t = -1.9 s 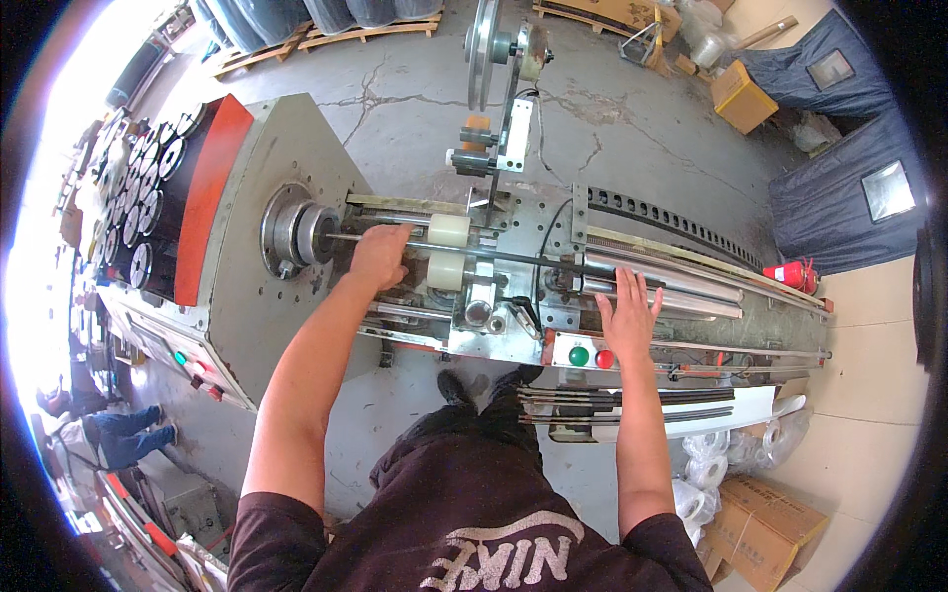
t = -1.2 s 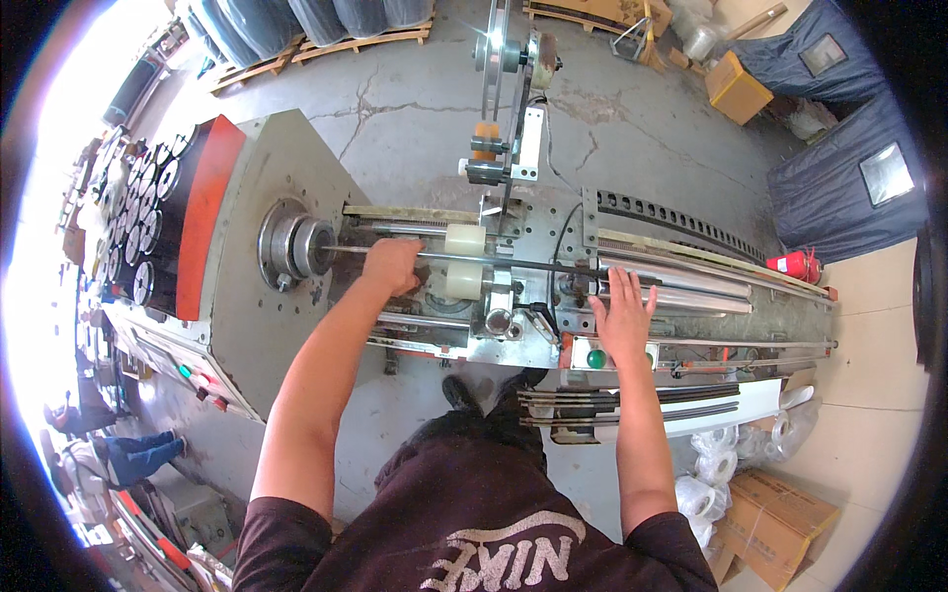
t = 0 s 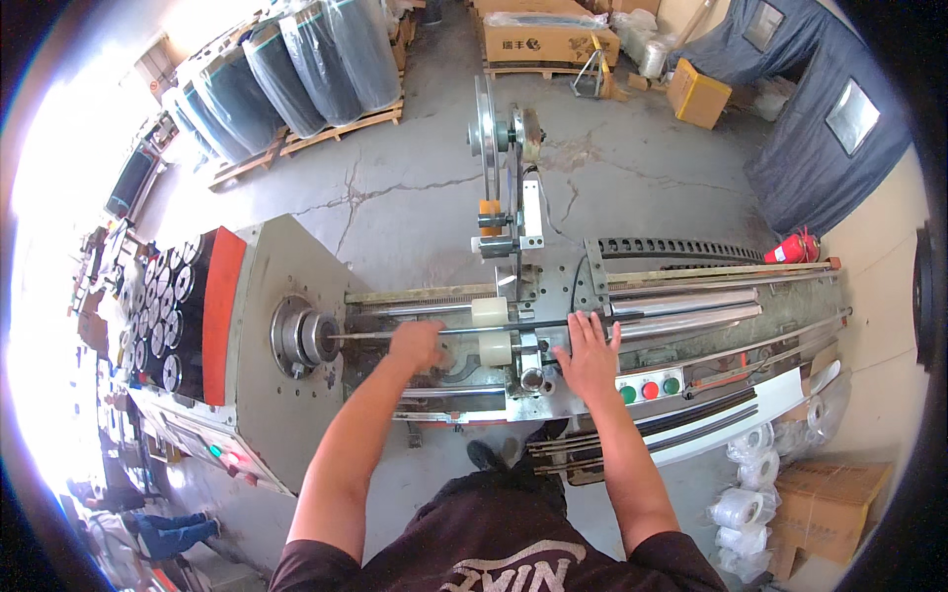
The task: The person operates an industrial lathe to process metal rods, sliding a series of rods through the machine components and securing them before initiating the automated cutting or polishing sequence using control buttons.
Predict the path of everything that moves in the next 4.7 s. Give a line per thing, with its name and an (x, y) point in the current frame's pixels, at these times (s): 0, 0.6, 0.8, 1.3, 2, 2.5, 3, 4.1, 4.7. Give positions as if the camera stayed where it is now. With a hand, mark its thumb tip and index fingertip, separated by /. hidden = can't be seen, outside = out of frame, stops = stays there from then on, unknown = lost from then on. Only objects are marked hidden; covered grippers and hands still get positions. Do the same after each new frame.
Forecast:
film-wrapped dark metal rod: (496, 329) (502, 326) (504, 327) (510, 321) (509, 319) (509, 319) (510, 316) (502, 331) (510, 330)
left hand: (440, 360)/(438, 332) (424, 355)/(422, 327) (392, 354)/(385, 327) (428, 356)/(425, 317) (413, 350)/(412, 318) (364, 349)/(356, 329) (463, 345)/(459, 318) (433, 352)/(429, 318) (498, 350)/(496, 328)
right hand: (556, 349)/(574, 316) (527, 346)/(541, 317) (529, 345)/(544, 317) (523, 340)/(540, 315) (541, 339)/(556, 310) (543, 338)/(558, 309) (528, 341)/(540, 309) (513, 280)/(516, 288) (521, 275)/(527, 283)

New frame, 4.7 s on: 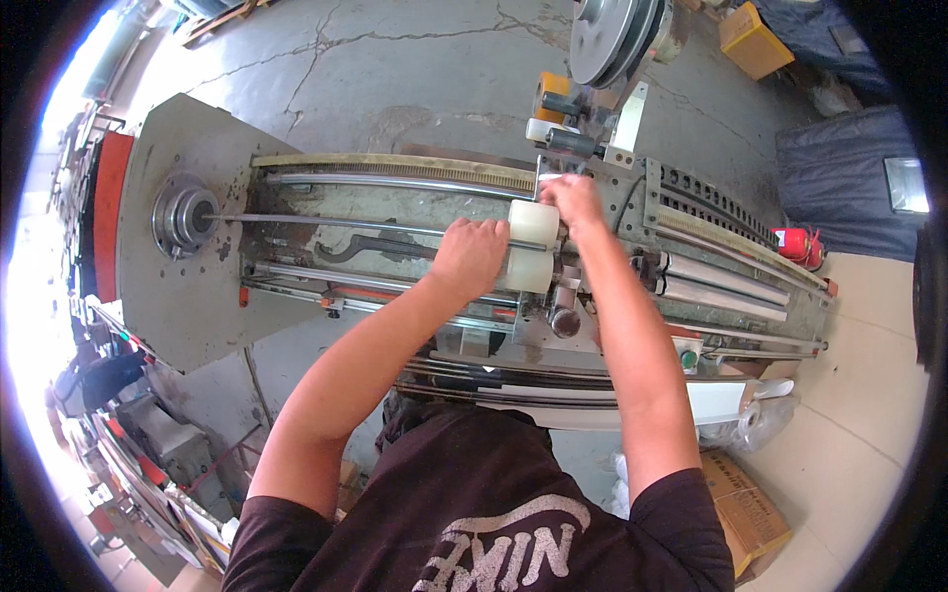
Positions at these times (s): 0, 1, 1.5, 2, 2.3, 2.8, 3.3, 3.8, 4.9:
film-wrapped dark metal rod: (507, 243) (510, 234) (501, 233) (495, 232) (507, 234) (501, 224) (512, 219) (510, 221) (515, 231)
small strip of adhesive tape: hidden hidden hidden (562, 311) (566, 334) (572, 346) (520, 247) (518, 239) (544, 210)
left hand: (486, 265)/(490, 236) (485, 265)/(494, 216) (489, 236)/(490, 218) (487, 239)/(483, 214) (511, 249)/(507, 185) (513, 230)/(508, 186) (523, 221)/(499, 223) (524, 221)/(507, 228) (519, 218)/(509, 210)
right hand: (536, 174)/(539, 184) (574, 347)/(571, 344) (571, 324)/(562, 296) (566, 320)/(565, 305) (562, 340)/(572, 330) (567, 356)/(581, 346) (516, 260)/(530, 257) (514, 254)/(524, 253) (575, 210)/(557, 211)

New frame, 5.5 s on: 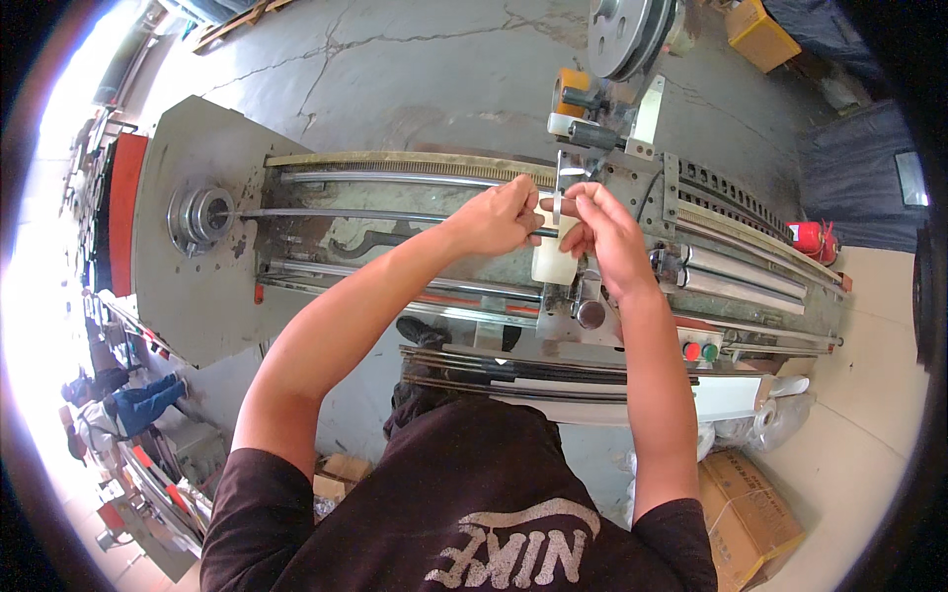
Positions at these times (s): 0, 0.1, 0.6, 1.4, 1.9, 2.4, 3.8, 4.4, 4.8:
film-wrapped dark metal rod: (533, 231) (535, 231) (556, 232) (566, 244) (554, 257) (528, 241) (545, 396) (551, 396) hidden
small strip of adhesive tape: (557, 206) (558, 215) (545, 260) hidden hidden hidden hidden hidden hidden
left hand: (535, 217)/(522, 210) (535, 217)/(524, 211) (545, 230)/(540, 230) (526, 237)/(521, 229) (526, 256)/(523, 243) (279, 223)/(278, 204) (394, 353)/(392, 350) (387, 350)/(388, 347) (378, 363)/(386, 360)
right hand: (580, 204)/(564, 201) (577, 205)/(564, 200) (545, 241)/(535, 247) (581, 313)/(586, 302) (477, 327)/(473, 302) (498, 224)/(479, 234) (666, 368)/(663, 382) (548, 382)/(548, 374) (505, 389)/(508, 377)

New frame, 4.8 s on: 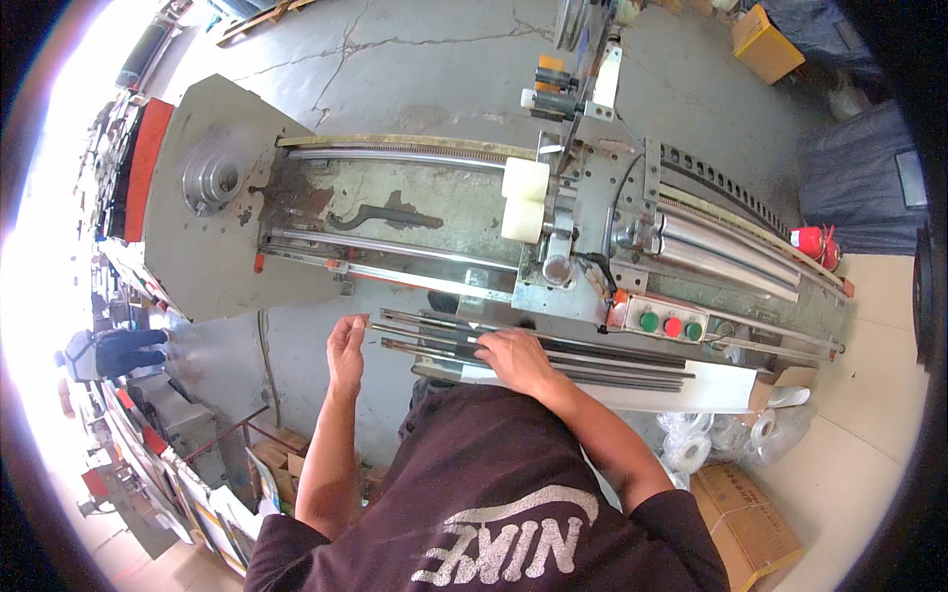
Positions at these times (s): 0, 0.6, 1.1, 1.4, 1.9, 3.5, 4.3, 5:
black rod with bare metal tip: (533, 360) (593, 234) (590, 218) (588, 216) (588, 222) (593, 224) (589, 219) (594, 230)
left hand: (359, 320)/(368, 319) (392, 204)/(402, 210) (471, 207)/(473, 191) (471, 202)/(465, 199) (476, 215)/(470, 205) (486, 214)/(477, 200) (483, 204)/(480, 189) (539, 160)/(537, 157)
right hand: (478, 354)/(482, 343) (551, 233)/(556, 225) (566, 207)/(565, 196) (540, 241)/(549, 199) (522, 231)/(549, 218) (545, 229)/(569, 229) (554, 225)/(559, 215) (555, 235)/(557, 217)

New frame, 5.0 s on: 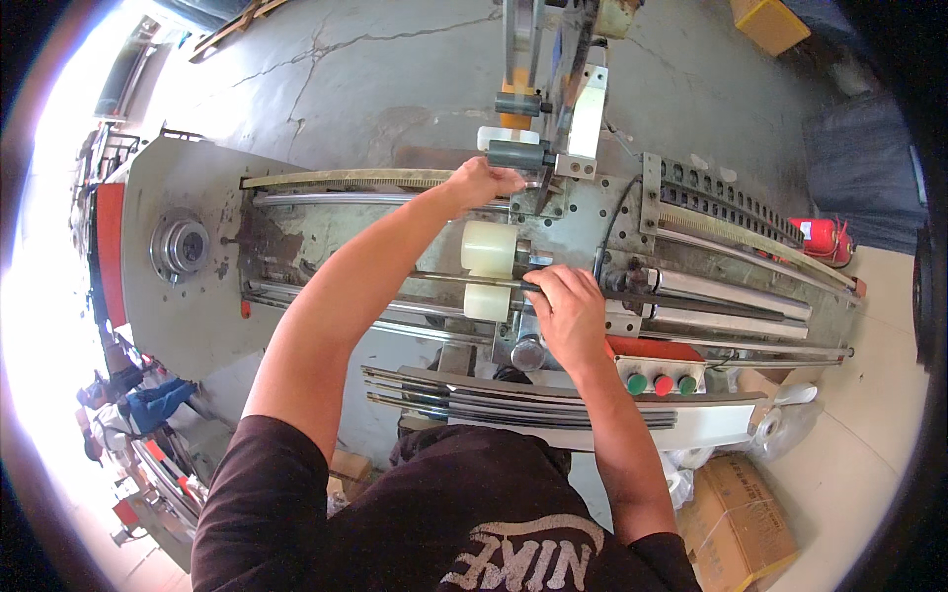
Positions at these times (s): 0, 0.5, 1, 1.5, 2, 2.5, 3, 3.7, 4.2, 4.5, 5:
black rod with bare metal tip: (575, 290) (569, 304) (569, 310) (571, 307) (568, 292) (571, 300) (562, 299) (563, 294) (577, 288) (589, 283) (606, 280)
clear wrapping film strip: (518, 182) (468, 203) (477, 228) (486, 227) (492, 246) (498, 249) (499, 248) (496, 246) hidden hidden hidden
left hand: (517, 188)/(516, 182) (447, 232)/(453, 235) (462, 267)/(461, 273) (467, 269)/(449, 247) (479, 307)/(464, 282) (478, 303)/(482, 281) (472, 305)/(475, 242) (455, 284)/(473, 237) (439, 282)/(431, 273) (448, 277)/(440, 255) (486, 318)/(492, 265)
right hand: (530, 296)/(531, 278) (528, 311)/(529, 292) (529, 316)/(531, 298) (529, 313)/(530, 297) (533, 298)/(534, 280) (531, 304)/(533, 286) (518, 305)/(521, 290) (536, 300)/(543, 285) (555, 296)/(562, 278) (569, 287)/(569, 273) (629, 341)/(645, 317)

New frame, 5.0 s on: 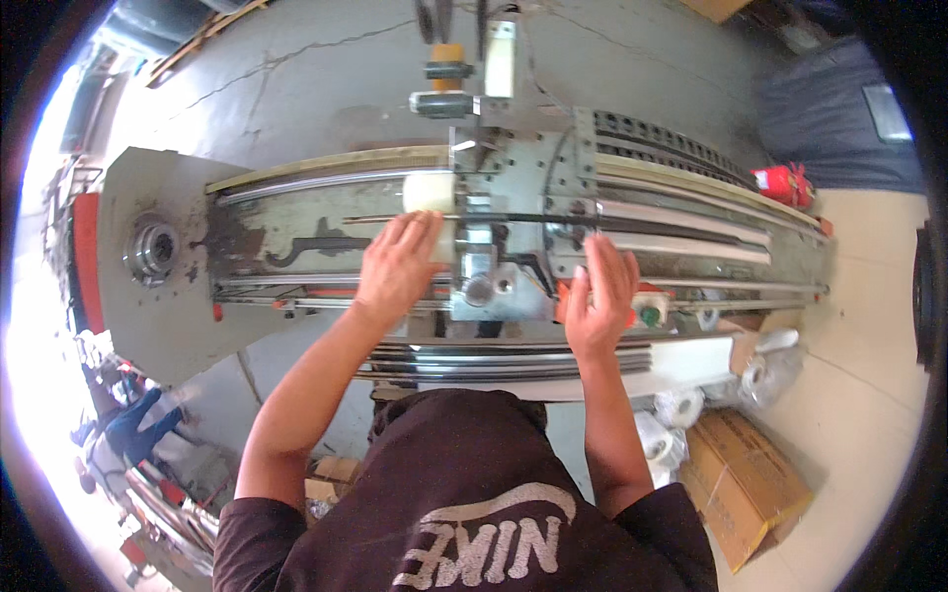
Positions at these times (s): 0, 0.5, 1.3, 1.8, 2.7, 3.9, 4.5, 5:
black rod with bare metal tip: (551, 219) (544, 218) (527, 218) (422, 215) (312, 208) stops
left hand: (441, 270)/(440, 215) (446, 261)/(444, 211) (443, 263)/(441, 209) (353, 258)/(344, 214) (246, 256)/(232, 219) (225, 236)/(218, 209) (236, 235)/(228, 204) (241, 237)/(233, 209)
right hand: (581, 272)/(593, 246) (625, 323)/(640, 301) (500, 377)/(498, 358) (406, 372)/(402, 353) (396, 226)/(421, 177) (396, 242)/(411, 188) (403, 247)/(418, 195) (403, 251)/(422, 201)

